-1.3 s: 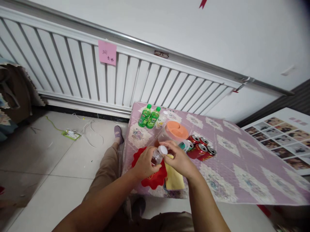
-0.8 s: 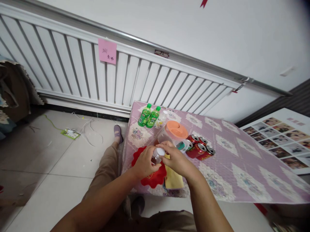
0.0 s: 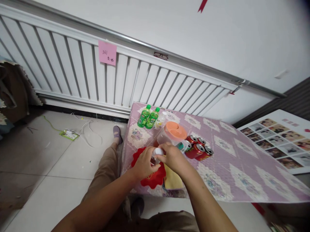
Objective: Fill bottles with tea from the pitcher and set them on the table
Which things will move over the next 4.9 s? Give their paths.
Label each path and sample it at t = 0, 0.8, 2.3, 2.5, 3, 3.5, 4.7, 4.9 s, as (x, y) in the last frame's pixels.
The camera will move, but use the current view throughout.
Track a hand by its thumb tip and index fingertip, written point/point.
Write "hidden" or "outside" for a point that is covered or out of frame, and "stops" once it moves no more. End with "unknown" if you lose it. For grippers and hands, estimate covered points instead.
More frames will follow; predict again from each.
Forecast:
yellow cloth: (172, 179) (172, 179) (172, 179) (170, 169) (171, 164) (169, 168) (175, 173) (172, 167)
left hand: (157, 164)/(158, 150) (155, 164)/(157, 150) (154, 166)/(154, 147) (153, 167)/(151, 149) (154, 166)/(151, 150) (165, 170)/(161, 153) (163, 168)/(155, 146) (162, 168)/(155, 147)
right hand: (157, 155)/(159, 153) (154, 154)/(157, 149) (159, 156)/(159, 147) (172, 164)/(171, 155) (170, 174)/(171, 162) (167, 174)/(172, 161) (177, 177)/(177, 164) (172, 169)/(173, 157)

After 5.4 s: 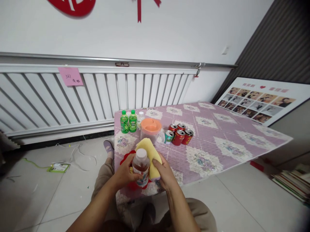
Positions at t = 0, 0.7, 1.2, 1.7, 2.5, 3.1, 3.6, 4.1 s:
clear bottle with pink label: (141, 169) (140, 159) (143, 167) (136, 153) (130, 156) (141, 162) (163, 160) (195, 154)
white bottle cap: (141, 154) (141, 149) (146, 152) (136, 143) (125, 140) (140, 147) (168, 144) (202, 143)
yellow cloth: (151, 157) (151, 155) (154, 154) (147, 157) (161, 160) (168, 168) stops
left hand: (143, 175)/(141, 155) (144, 165)/(137, 149) (145, 173)/(144, 156) (141, 160)/(136, 149) (134, 158)/(127, 148) (146, 165)/(138, 152) (156, 168)/(150, 149) unknown
right hand: (152, 158)/(150, 149) (149, 157)/(152, 148) (153, 156)/(153, 147) (146, 168)/(147, 154) (161, 171)/(161, 161) (149, 177)/(153, 159) (158, 172)/(161, 159) (188, 158)/(195, 158)

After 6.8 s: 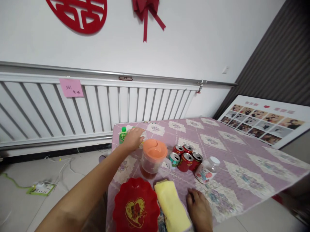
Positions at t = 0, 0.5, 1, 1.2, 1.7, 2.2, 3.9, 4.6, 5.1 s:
clear bottle with yellow label: (142, 140) (142, 140) (144, 137) (146, 135) (150, 123) (133, 148) (134, 202) stops
white bottle cap: hidden hidden hidden hidden (144, 118) (123, 136) (137, 188) stops
left hand: (142, 137)/(145, 132) (146, 133)/(147, 129) (145, 135)/(145, 133) (146, 134)/(147, 131) (144, 121)/(146, 114) (126, 142)/(129, 130) (138, 201)/(137, 184) (139, 202)/(138, 183) (138, 204)/(137, 183)
right hand: (189, 194)/(188, 189) (190, 195)/(188, 191) (190, 195)/(188, 192) (190, 195)/(188, 192) (189, 194)/(188, 190) (188, 193)/(187, 190) (132, 192)/(140, 182) (135, 193)/(137, 181) (133, 193)/(140, 184)

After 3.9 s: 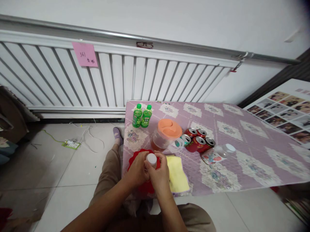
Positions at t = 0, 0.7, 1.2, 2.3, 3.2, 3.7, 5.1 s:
white bottle cap: (152, 159) (151, 159) (152, 159) (152, 159) (152, 158) (152, 159) (156, 143)
right hand: (147, 161)/(154, 154) (149, 162)/(152, 153) (148, 161)/(154, 156) (148, 161)/(156, 150) (149, 161)/(153, 154) (148, 162)/(152, 153) (153, 145)/(155, 135)

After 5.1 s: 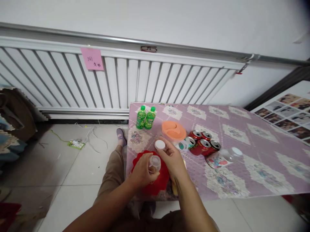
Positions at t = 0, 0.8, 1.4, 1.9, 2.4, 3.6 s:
white bottle cap: (160, 145) (143, 141) (143, 145) stops
right hand: (157, 147)/(159, 137) (138, 136)/(139, 134) (142, 141)/(140, 138) (202, 146)/(201, 148) (185, 140)/(183, 143) (185, 141)/(181, 149)

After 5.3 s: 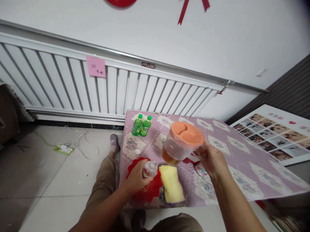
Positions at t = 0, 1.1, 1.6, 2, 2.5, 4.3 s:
clear pitcher with orange lid: (181, 143) (180, 169) (178, 169) (176, 168) stops
right hand: (202, 140)/(205, 152) (195, 160)/(200, 167) (190, 162)/(192, 165) (186, 159)/(192, 165) (183, 157)/(188, 162) (183, 155)/(193, 163)

